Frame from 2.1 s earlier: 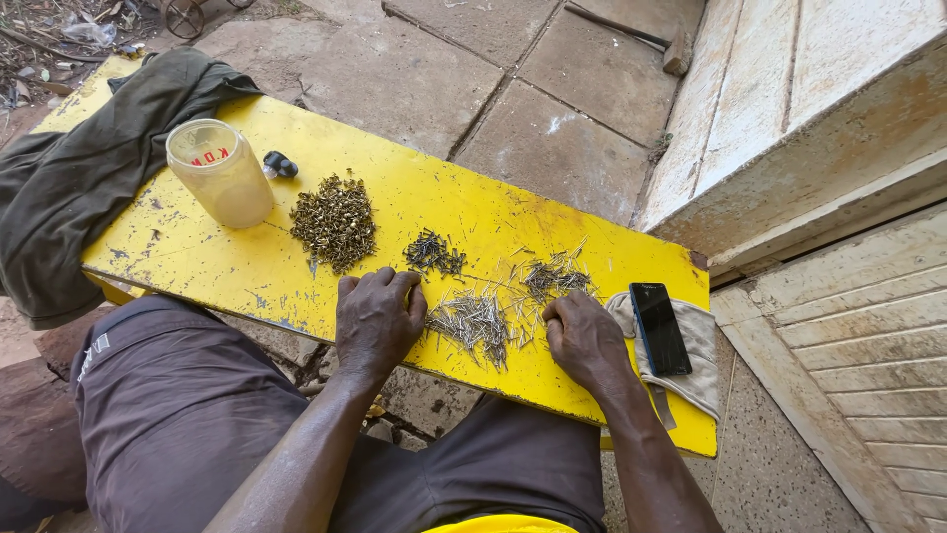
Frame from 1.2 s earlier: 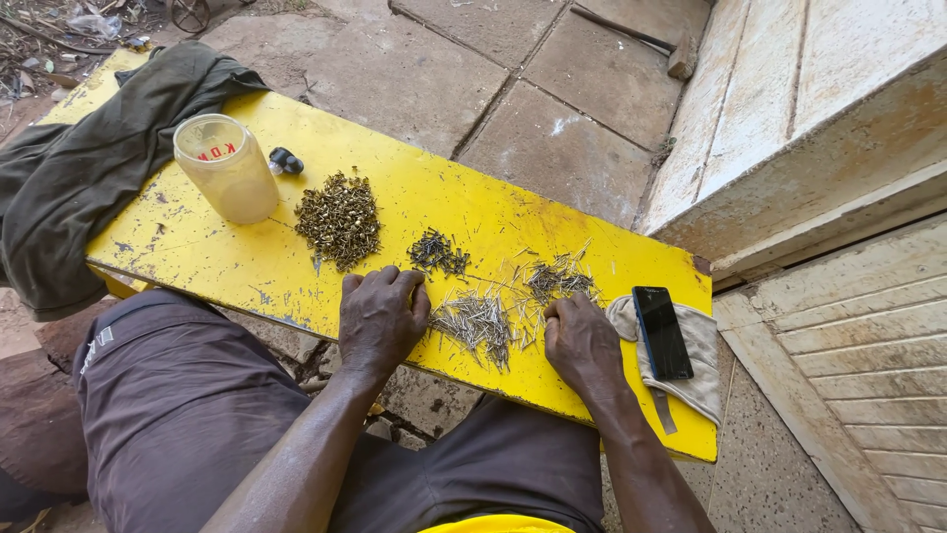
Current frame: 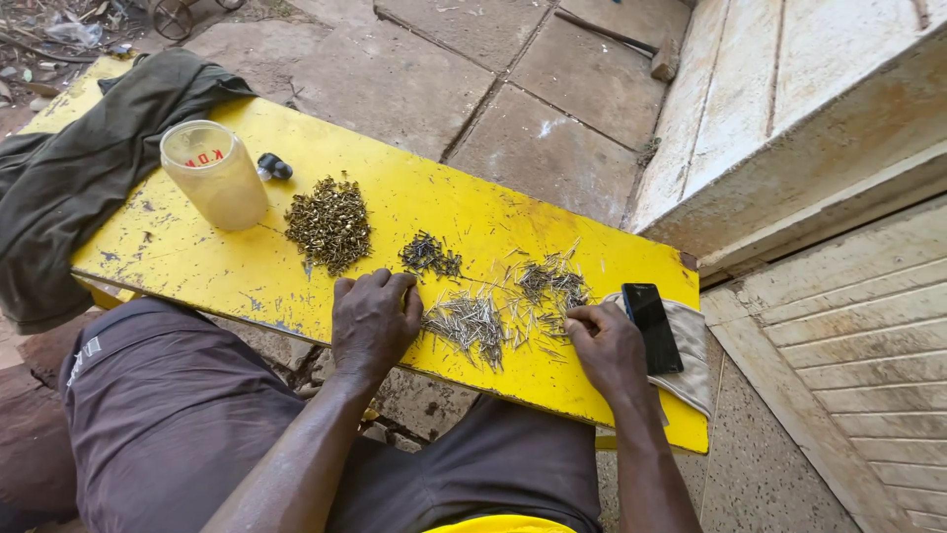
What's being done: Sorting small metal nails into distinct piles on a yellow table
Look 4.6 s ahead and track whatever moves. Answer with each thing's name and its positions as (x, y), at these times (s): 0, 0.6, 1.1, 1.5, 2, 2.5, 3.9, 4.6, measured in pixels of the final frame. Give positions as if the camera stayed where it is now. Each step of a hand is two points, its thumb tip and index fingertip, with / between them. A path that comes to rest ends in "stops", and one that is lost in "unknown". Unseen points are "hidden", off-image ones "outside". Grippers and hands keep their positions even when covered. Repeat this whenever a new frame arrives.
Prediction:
left hand: (411, 288)/(412, 284) (412, 287)/(412, 282) (411, 288)/(413, 283) (410, 286)/(412, 282) (413, 287)/(413, 281) (411, 287)/(412, 281) (421, 292)/(418, 289) (425, 316)/(424, 298)
right hand: (567, 323)/(566, 315) (537, 315)/(548, 311) (549, 318)/(544, 312) (560, 313)/(555, 309) (552, 316)/(548, 314) (556, 315)/(552, 313) (586, 329)/(582, 323) (603, 338)/(602, 324)

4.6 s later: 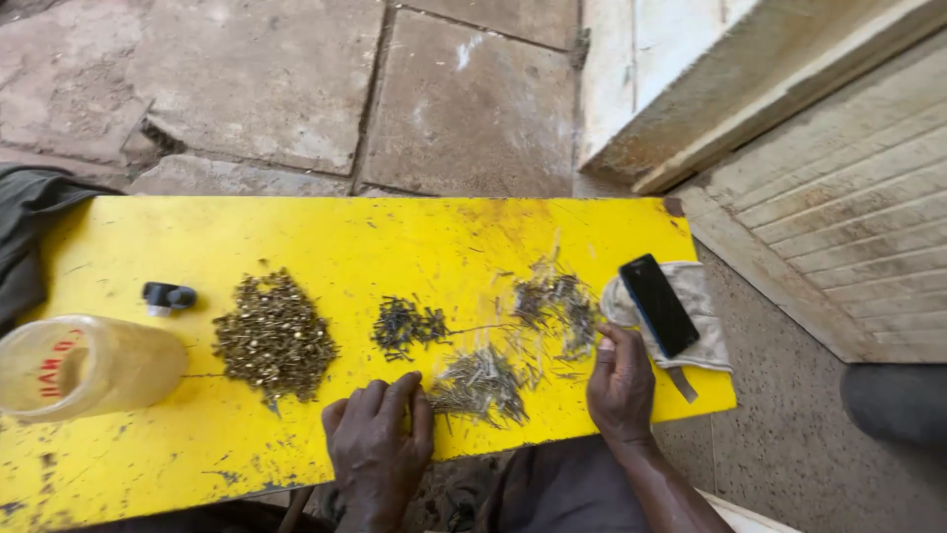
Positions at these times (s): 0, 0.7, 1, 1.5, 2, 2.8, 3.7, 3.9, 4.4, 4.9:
left hand: (424, 392)/(417, 374) (411, 373)/(410, 361) (410, 379)/(409, 365) (467, 305)/(474, 300) (471, 303)/(484, 303) (456, 296)/(483, 294) (477, 333)/(491, 343) (479, 337)/(498, 336) (510, 331)/(502, 331) (504, 339)/(498, 339)
right hand: (606, 344)/(600, 327) (588, 335)/(582, 321) (596, 333)/(588, 320) (570, 320)/(566, 302) (571, 297)/(559, 287) (551, 326)/(537, 313) (523, 333)/(515, 322) (520, 346)/(513, 340) (545, 322)/(543, 320) (532, 324)/(519, 311)

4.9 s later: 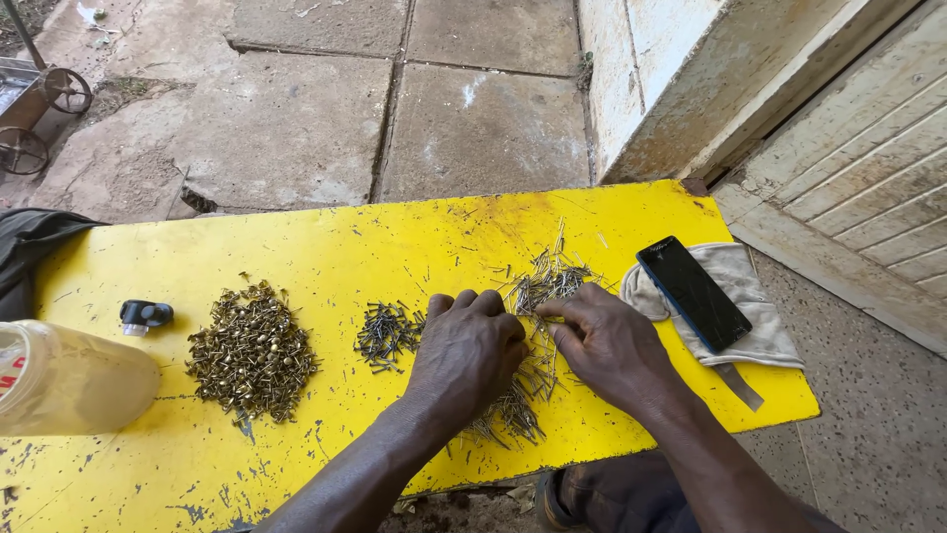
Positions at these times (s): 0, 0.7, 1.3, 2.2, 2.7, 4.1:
left hand: (524, 345)/(516, 346) (509, 335)/(497, 342) (480, 307)/(493, 306) (413, 289)/(414, 284) (391, 306)/(390, 308) (458, 307)/(465, 307)
right hand: (557, 323)/(539, 307) (559, 328)/(548, 322) (523, 333)/(526, 341) (546, 263)/(536, 262) (514, 266)/(514, 262) (546, 290)/(536, 280)

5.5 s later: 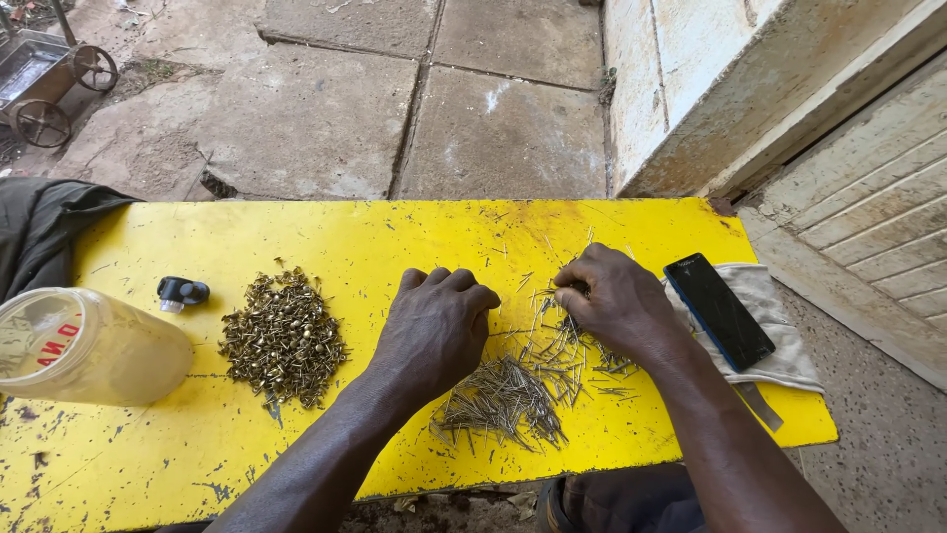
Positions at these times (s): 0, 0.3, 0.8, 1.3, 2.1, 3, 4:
pinch of small dark nails: (556, 289) (560, 287) (545, 301) (553, 305) (448, 321) hidden hidden
left hand: (487, 307)/(495, 309) (487, 307)/(496, 309) (489, 308)/(498, 309) (489, 308)/(496, 308) (406, 255)/(424, 247) (508, 320)/(507, 327) (514, 328)/(513, 333)
right hand: (559, 285)/(560, 282) (563, 283)/(564, 286) (549, 294)/(549, 298) (556, 295)/(556, 299) (452, 305)/(448, 311) (577, 322)/(564, 318) (595, 307)/(589, 309)

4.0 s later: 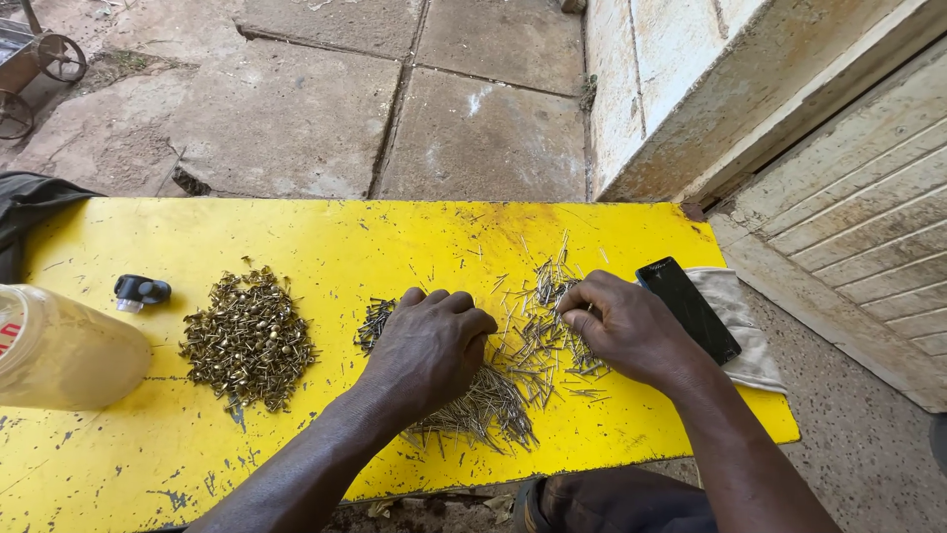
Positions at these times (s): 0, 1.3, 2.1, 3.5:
small metal nail: hidden (566, 336) (573, 310) (521, 328)
left hand: (487, 330)/(487, 335) (504, 349)/(502, 353) (495, 345)/(497, 349) (517, 339)/(511, 337)
right hand: (569, 309)/(563, 311) (573, 334)/(563, 331) (584, 317)/(578, 312) (525, 335)/(519, 316)

